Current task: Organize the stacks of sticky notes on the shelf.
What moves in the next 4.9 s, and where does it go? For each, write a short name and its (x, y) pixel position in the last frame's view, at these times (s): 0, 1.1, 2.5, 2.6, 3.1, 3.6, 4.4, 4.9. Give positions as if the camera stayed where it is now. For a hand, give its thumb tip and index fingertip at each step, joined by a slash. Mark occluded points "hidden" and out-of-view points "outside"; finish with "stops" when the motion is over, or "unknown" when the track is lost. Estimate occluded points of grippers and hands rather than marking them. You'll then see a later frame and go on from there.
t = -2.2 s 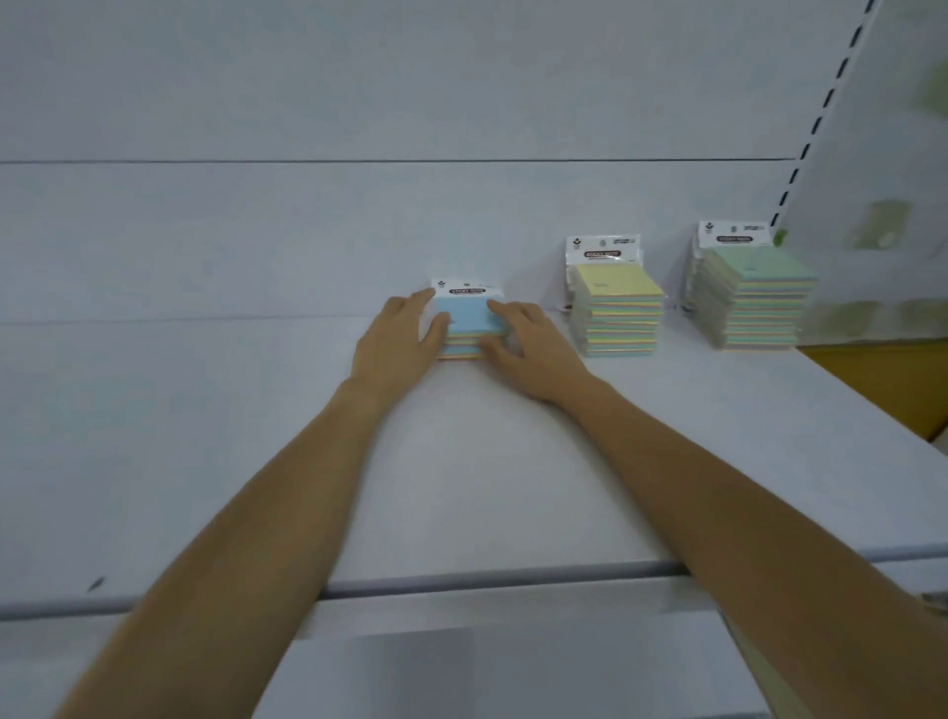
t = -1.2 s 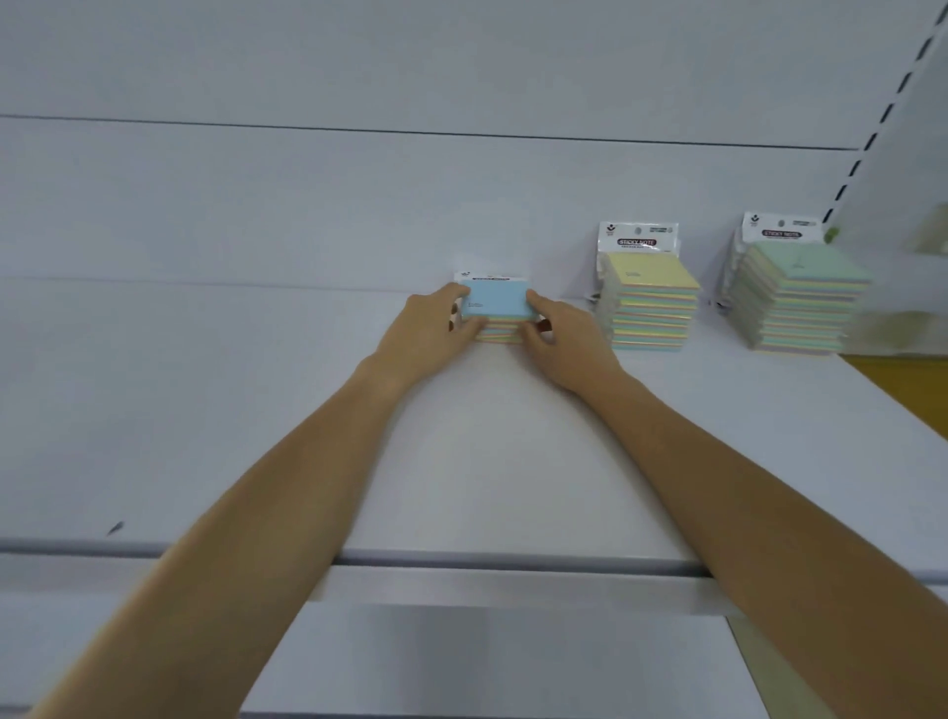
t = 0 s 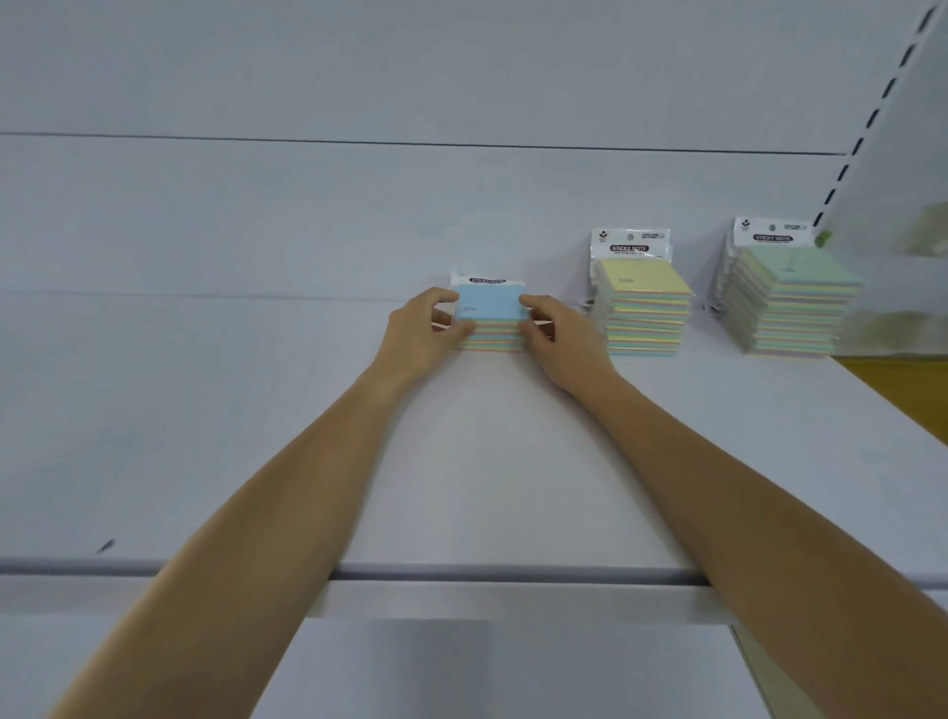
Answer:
left hand: (472, 321)/(459, 295) (470, 319)/(457, 299) (636, 306)/(618, 271) (636, 304)/(620, 270) (633, 296)/(622, 274) (632, 317)/(616, 282) (639, 314)/(601, 274) (624, 342)/(607, 315)
right hand: (524, 324)/(521, 301) (524, 320)/(522, 300) (679, 309)/(670, 278) (678, 307)/(671, 279) (688, 305)/(674, 284) (676, 323)/(673, 279) (678, 318)/(692, 267) (674, 338)/(668, 317)

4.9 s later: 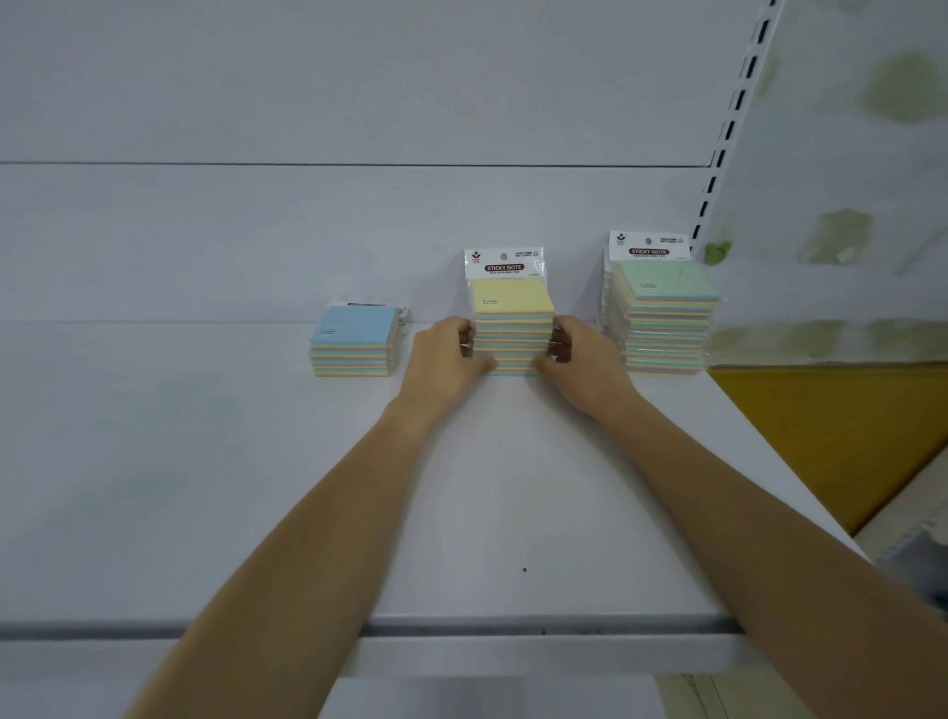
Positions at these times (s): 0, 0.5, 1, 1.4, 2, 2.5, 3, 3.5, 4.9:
left hand: (492, 361)/(480, 333) (481, 365)/(478, 341) (477, 318)/(482, 307) (472, 306)/(463, 301) (645, 366)/(634, 357) (630, 362)/(617, 351) (629, 363)/(628, 355) (635, 314)/(622, 309) (640, 325)/(630, 302)
right hand: (540, 356)/(540, 334) (540, 361)/(539, 333) (548, 339)/(540, 325) (554, 316)/(567, 295) (692, 363)/(703, 357) (699, 367)/(682, 357) (698, 354)/(682, 350) (705, 326)/(694, 316) (693, 332)/(685, 301)

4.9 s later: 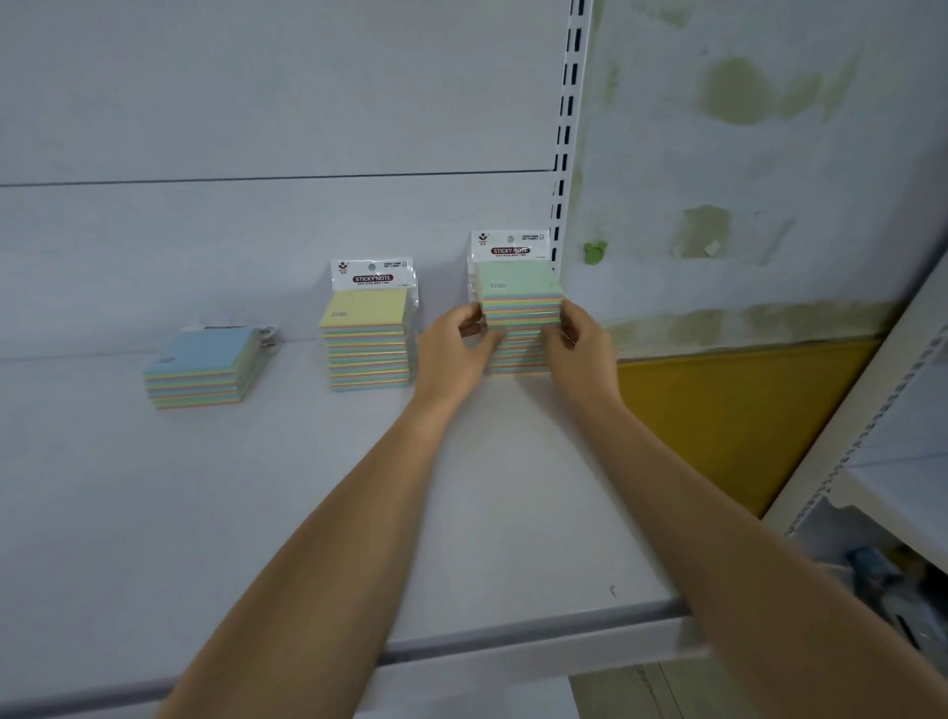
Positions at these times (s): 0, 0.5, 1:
left hand: (498, 329)/(492, 306) (498, 356)/(476, 324) (489, 356)/(479, 335)
right hand: (551, 332)/(545, 302) (547, 354)/(543, 335) (549, 347)/(557, 323)

